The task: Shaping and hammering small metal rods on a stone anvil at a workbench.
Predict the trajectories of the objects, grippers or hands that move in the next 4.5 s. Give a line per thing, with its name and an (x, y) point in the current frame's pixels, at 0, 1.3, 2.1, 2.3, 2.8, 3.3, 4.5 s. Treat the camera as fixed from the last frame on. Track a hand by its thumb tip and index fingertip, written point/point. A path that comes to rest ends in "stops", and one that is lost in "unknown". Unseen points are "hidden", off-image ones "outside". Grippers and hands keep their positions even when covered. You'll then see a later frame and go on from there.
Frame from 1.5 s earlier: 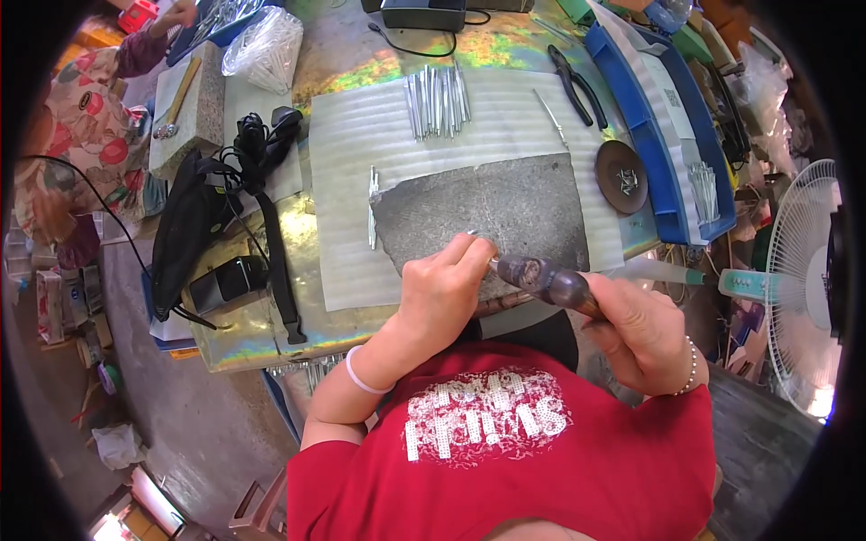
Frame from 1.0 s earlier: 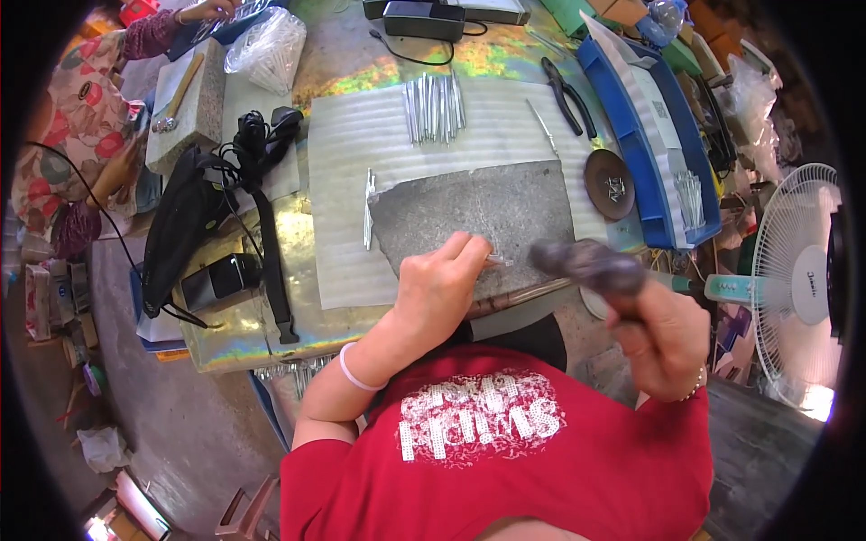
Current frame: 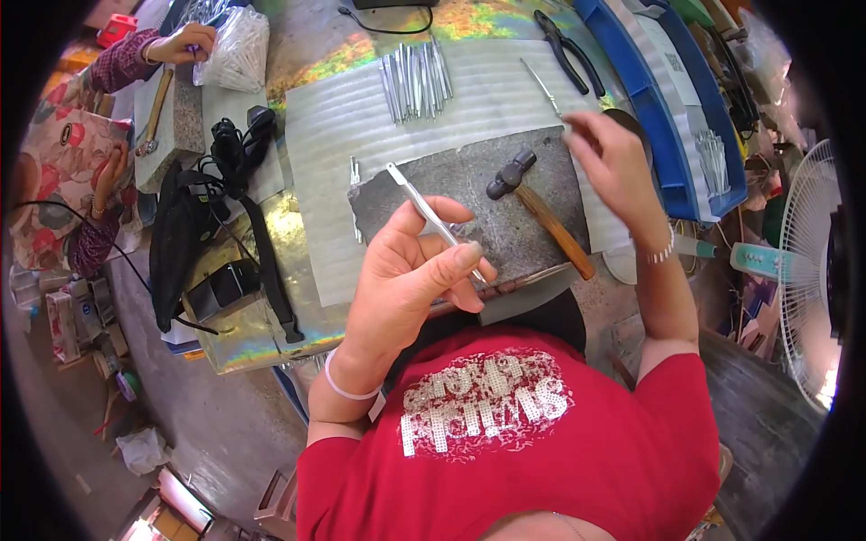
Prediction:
slim silver metal rod: (436, 223) (515, 316) (515, 339) (513, 340) (508, 347) (525, 301) (526, 315)
slim silver metal rod: (543, 88) (545, 337) (542, 341) (538, 334) (515, 355) (524, 317) (528, 323)
left hand: (466, 241)/(467, 219) (507, 330)/(511, 317) (523, 347)/(514, 338) (526, 348)/(515, 342) (529, 322)/(511, 325) (537, 282)/(529, 279) (567, 290)/(526, 294)
right hand: (574, 139)/(572, 120) (532, 326)/(537, 313) (533, 339)/(537, 327) (532, 334)/(537, 326) (529, 295)/(541, 301) (538, 226)/(551, 248) (559, 232)/(565, 253)

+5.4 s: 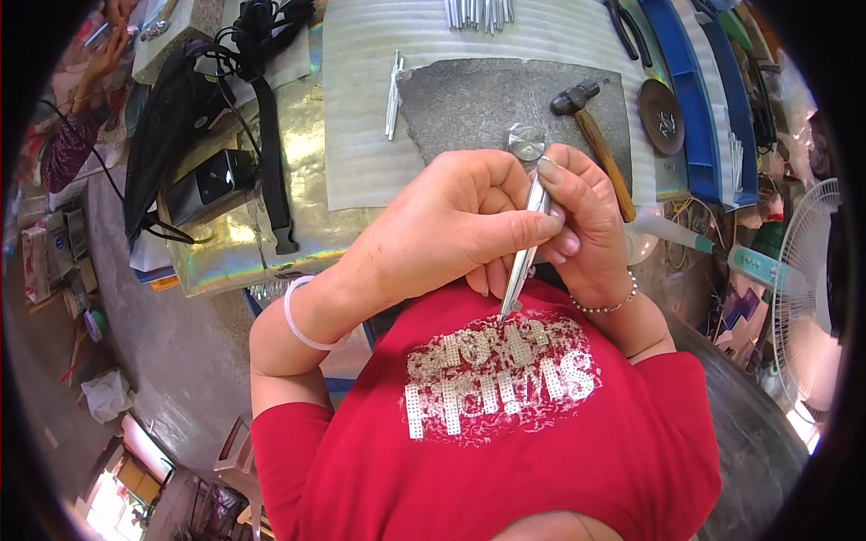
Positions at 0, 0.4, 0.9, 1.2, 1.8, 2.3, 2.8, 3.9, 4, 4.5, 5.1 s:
ball-peen hammer with wooden handle: (598, 146) (598, 146) (598, 146) (598, 146) (598, 146) (598, 146) (598, 146) (616, 162) (617, 162) (604, 187) (672, 211)
slim silver metal rod: (522, 246) (528, 244) (534, 234) (549, 222) (574, 199) (526, 148) (464, 126) (468, 148) (471, 149) (493, 140) (519, 130)
slim silver metal rod: (533, 246) (535, 246) (541, 236) (554, 226) (573, 208) (647, 66) (603, 44) stops
left hand: (568, 220)/(528, 225) (553, 220)/(528, 226) (556, 209)/(538, 208) (570, 199)/(551, 199) (592, 176)/(576, 180) (541, 147)/(527, 122) (489, 149)/(474, 127) (511, 156)/(510, 149) (511, 157)/(511, 149) (529, 188)/(541, 155) (522, 162)/(534, 156)
right hand: (551, 163)/(557, 187) (535, 160)/(549, 183) (540, 149)/(557, 175) (557, 142)/(570, 169) (581, 124)/(590, 149) (643, 18)/(638, 28) (605, 29)/(612, 25) (620, 189)/(619, 158) (620, 189)/(619, 158) (597, 206)/(598, 166) (667, 255)/(690, 179)

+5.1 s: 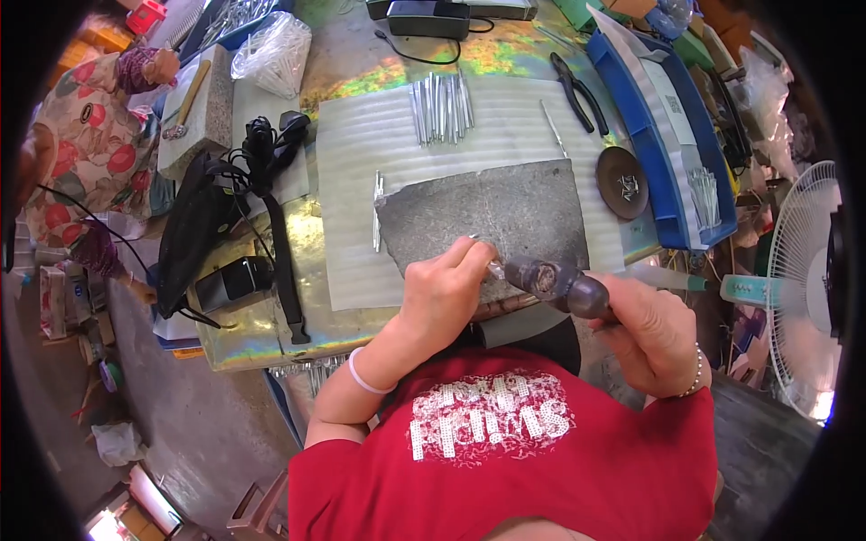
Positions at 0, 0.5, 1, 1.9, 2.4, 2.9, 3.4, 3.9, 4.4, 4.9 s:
ball-peen hammer with wooden handle: (585, 300) (727, 379) (554, 216) stops
slim silver metal rod: (475, 239) (496, 261) (423, 247) (491, 323) (486, 320) (486, 319) (480, 330) (466, 337) (465, 340) (464, 331)
left hand: (481, 266)/(488, 260) (484, 262)/(490, 257) (446, 256)/(463, 253) (483, 340)/(483, 313) (485, 322)/(480, 319) (486, 325)/(491, 308) (480, 338)/(481, 328) (472, 351)/(470, 329) (480, 359)/(468, 331) (474, 345)/(464, 331)
right hand: (595, 332)/(589, 276) (599, 348)/(593, 289) (565, 240)/(560, 202) (497, 305)/(496, 302) (479, 291)/(479, 287) (473, 288)/(466, 286) (466, 297)/(463, 290) (457, 302)/(453, 301) (458, 302)/(449, 307) (457, 302)/(443, 294)

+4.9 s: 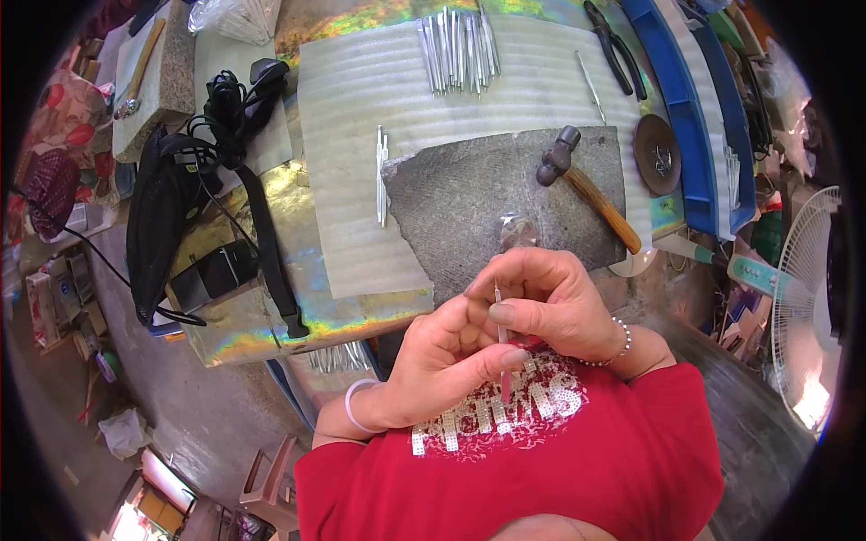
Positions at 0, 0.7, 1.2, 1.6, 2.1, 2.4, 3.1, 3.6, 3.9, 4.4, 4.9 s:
slim silver metal rod: (502, 341) (487, 361) (484, 366) (494, 359) (523, 359) (529, 351) (519, 343) (513, 338) (505, 332) (505, 341) (539, 385)
black pliers: (613, 47) (613, 47) (613, 47) (613, 47) (613, 47) (613, 47) (613, 47) (613, 47) (605, 35) (713, 220) (573, 341)
left hand: (511, 353)/(498, 334) (488, 367)/(498, 351) (484, 365)/(504, 348) (495, 362)/(510, 347) (525, 363)/(537, 343) (535, 362)/(544, 338) (525, 360)/(527, 340) (524, 349)/(519, 270) (518, 345)/(510, 267) (515, 340)/(519, 276) (550, 383)/(560, 363)
right hand: (497, 310)/(478, 296) (478, 330)/(473, 317) (475, 331)/(473, 317) (493, 319)/(474, 310) (525, 311)/(504, 319) (534, 306)/(512, 312) (537, 299)/(515, 279) (599, 48)/(621, 35) (602, 45)/(618, 45) (716, 257)/(679, 211) (567, 385)/(560, 371)

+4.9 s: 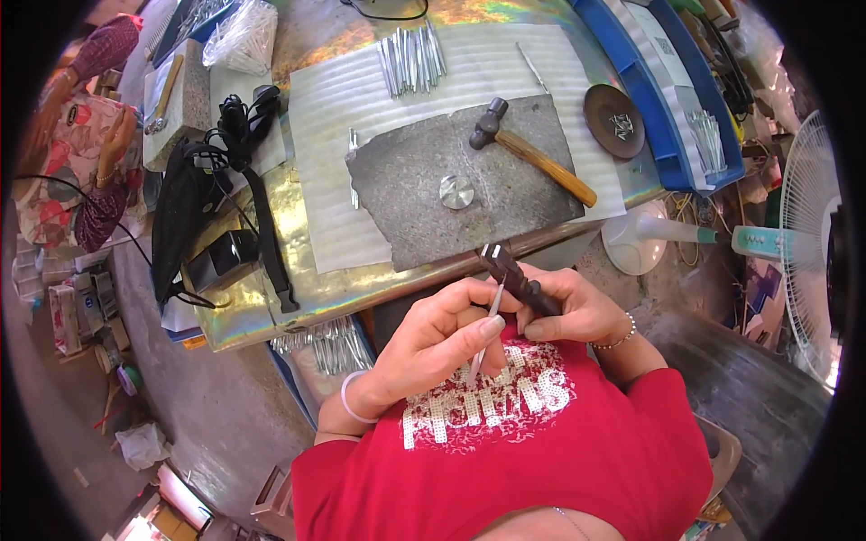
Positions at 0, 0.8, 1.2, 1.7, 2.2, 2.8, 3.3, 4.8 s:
slim silver metal rod: (487, 329) (507, 368) (505, 345) (502, 339) (512, 292) hidden hidden hidden
black pliers: (524, 287) (548, 324) (543, 303) (545, 303) (533, 300) (508, 322) (510, 312) (505, 332)
left hand: (495, 323)/(510, 308) (519, 352)/(536, 345) (520, 320)/(534, 323) (519, 315)/(530, 320) (517, 297)/(510, 294) (491, 317)/(490, 334) (485, 308)/(478, 309) (483, 327)/(480, 323)
right hand: (526, 336)/(520, 324) (541, 364)/(543, 353) (540, 344)/(538, 335) (539, 329)/(536, 314) (523, 321)/(527, 305) (506, 341)/(514, 326) (503, 332)/(511, 319) (509, 345)/(518, 326)

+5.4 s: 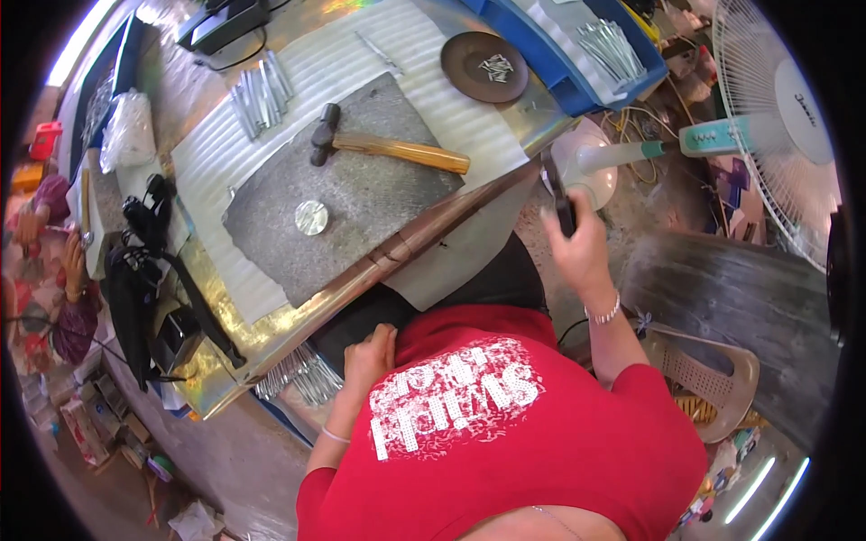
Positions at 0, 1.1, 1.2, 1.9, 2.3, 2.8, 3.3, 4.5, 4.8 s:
ball-peen hammer with wooden handle: (391, 149) (391, 149) (391, 149) (391, 149) (391, 149) (391, 149) (400, 143) (503, 61) (493, 64)
slim silver metal rod: hidden hidden hidden hidden hidden hidden (284, 344) (238, 321) (255, 282)
black pliers: (560, 196) (560, 145) (560, 145) (528, 72) outside outside stops
left hand: (395, 334)/(390, 334) (397, 306)/(391, 308) (397, 306)/(391, 308) (397, 302)/(394, 299) (389, 314)/(387, 310) (299, 339)/(308, 330) (275, 316)/(304, 289) (273, 299)/(307, 273) (281, 280)/(293, 253)
right hand: (545, 213)/(561, 202) (555, 165)/(560, 149) (556, 167)/(562, 150) (528, 96)/(519, 87) outside (386, 153)/(365, 108) (377, 151)/(363, 128) (502, 66)/(500, 55) (498, 71)/(500, 63)

